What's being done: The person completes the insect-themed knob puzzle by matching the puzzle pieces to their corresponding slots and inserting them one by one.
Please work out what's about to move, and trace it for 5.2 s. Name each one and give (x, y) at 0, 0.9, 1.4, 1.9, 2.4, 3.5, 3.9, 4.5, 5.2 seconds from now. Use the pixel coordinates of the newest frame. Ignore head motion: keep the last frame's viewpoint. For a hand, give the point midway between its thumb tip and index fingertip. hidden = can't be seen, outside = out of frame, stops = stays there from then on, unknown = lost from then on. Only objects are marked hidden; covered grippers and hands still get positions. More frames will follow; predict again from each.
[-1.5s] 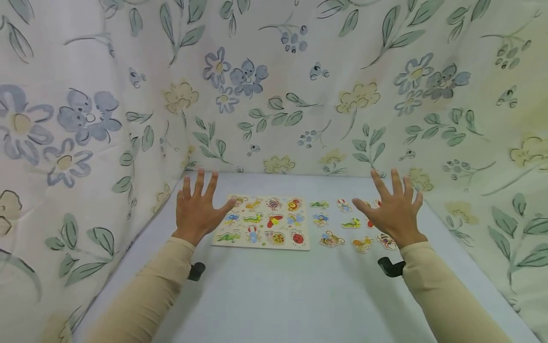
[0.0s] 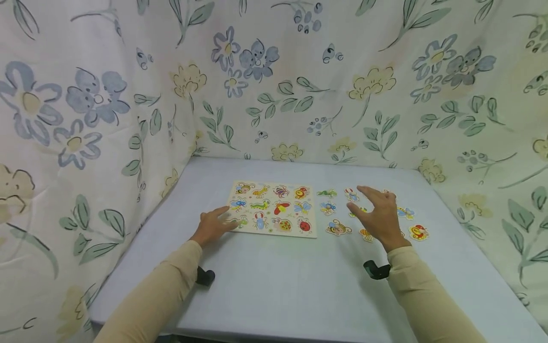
blue-winged bee puzzle piece: (338, 229) (338, 229) (338, 229) (334, 228) (333, 228) (294, 197) (275, 189) (259, 184) (245, 186)
right hand: (354, 196) (343, 211) (339, 223) (336, 229) (336, 228) (294, 198) (275, 189) (260, 182) (248, 184)

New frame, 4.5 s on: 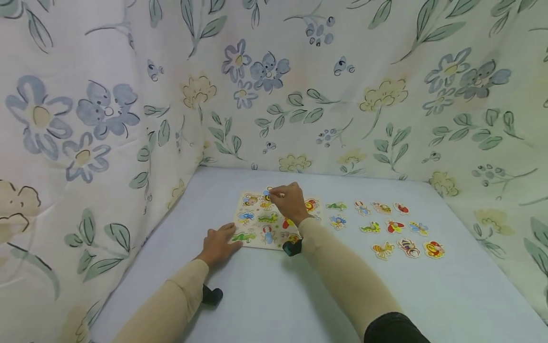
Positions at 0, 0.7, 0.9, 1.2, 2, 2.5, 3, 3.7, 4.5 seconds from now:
blue-winged bee puzzle piece: (269, 196) (253, 198) (252, 198) (249, 201) (247, 203) (247, 202) stops
right hand: (269, 194) (256, 196) (254, 197) (249, 197) (247, 201) (248, 201) (254, 183) (294, 181) (370, 200)

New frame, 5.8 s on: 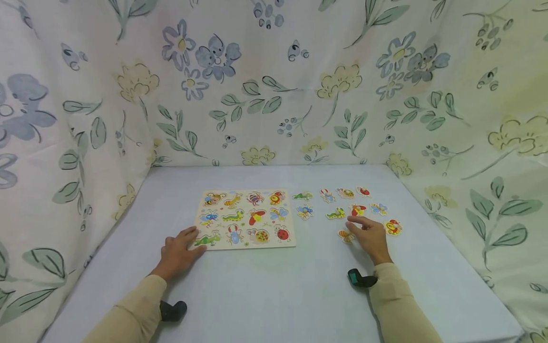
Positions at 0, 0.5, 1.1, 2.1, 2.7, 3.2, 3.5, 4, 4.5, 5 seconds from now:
orange ant puzzle piece: (346, 234) (345, 235) (345, 233) (313, 193) (275, 181) (247, 179) (240, 179) (228, 190) (229, 203) (229, 202)
right hand: (348, 222) (347, 230) (348, 230) (316, 189) (277, 178) (247, 176) (239, 176) (227, 188) (228, 200) (228, 202)

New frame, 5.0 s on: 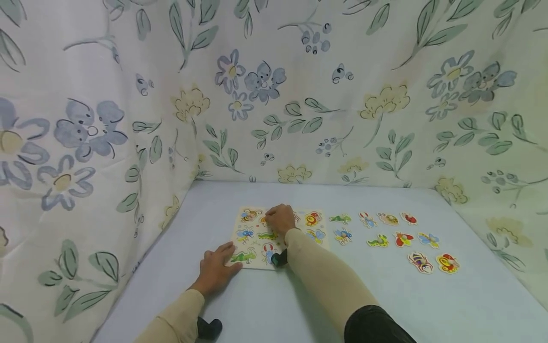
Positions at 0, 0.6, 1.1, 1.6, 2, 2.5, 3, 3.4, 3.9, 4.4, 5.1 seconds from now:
dark red spider puzzle piece: (421, 263) (421, 263) (421, 263) (421, 263) (421, 263) (421, 263) (421, 263) (421, 263) (421, 263) (421, 260) (419, 243)
right hand: (265, 218) (264, 218) (266, 205) (272, 187) (304, 185) (373, 198) (427, 215) (429, 235) (427, 249) (428, 258) (422, 238)

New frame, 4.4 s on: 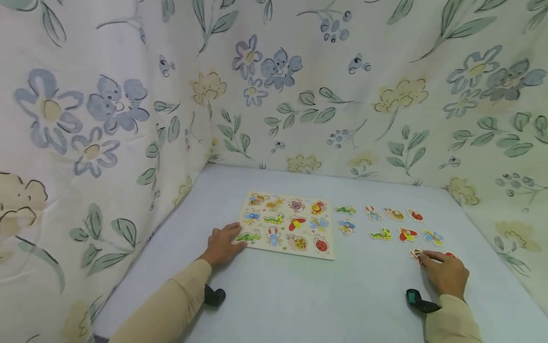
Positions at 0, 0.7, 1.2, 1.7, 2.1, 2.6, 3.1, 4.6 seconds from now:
dark red spider puzzle piece: (420, 256) (418, 240) (406, 216) (378, 194) (356, 179) (321, 174) (300, 184) (295, 205)
right hand: (427, 256) (423, 236) (413, 215) (384, 192) (359, 177) (323, 172) (301, 181) (295, 198)

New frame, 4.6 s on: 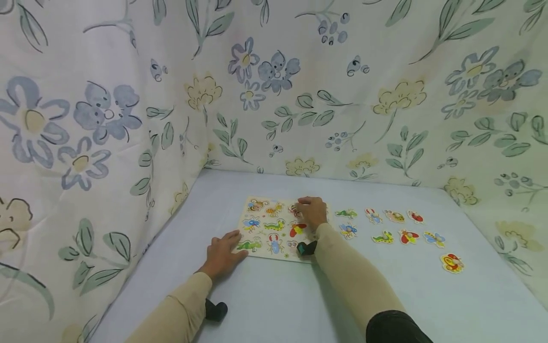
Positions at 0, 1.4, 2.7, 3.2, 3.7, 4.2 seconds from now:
red and yellow bug puzzle piece: (452, 263) (452, 263) (452, 263) (452, 263) (455, 258) (457, 251)
right hand: (296, 203) (381, 194) (471, 232) (463, 244) (461, 255) (464, 248)

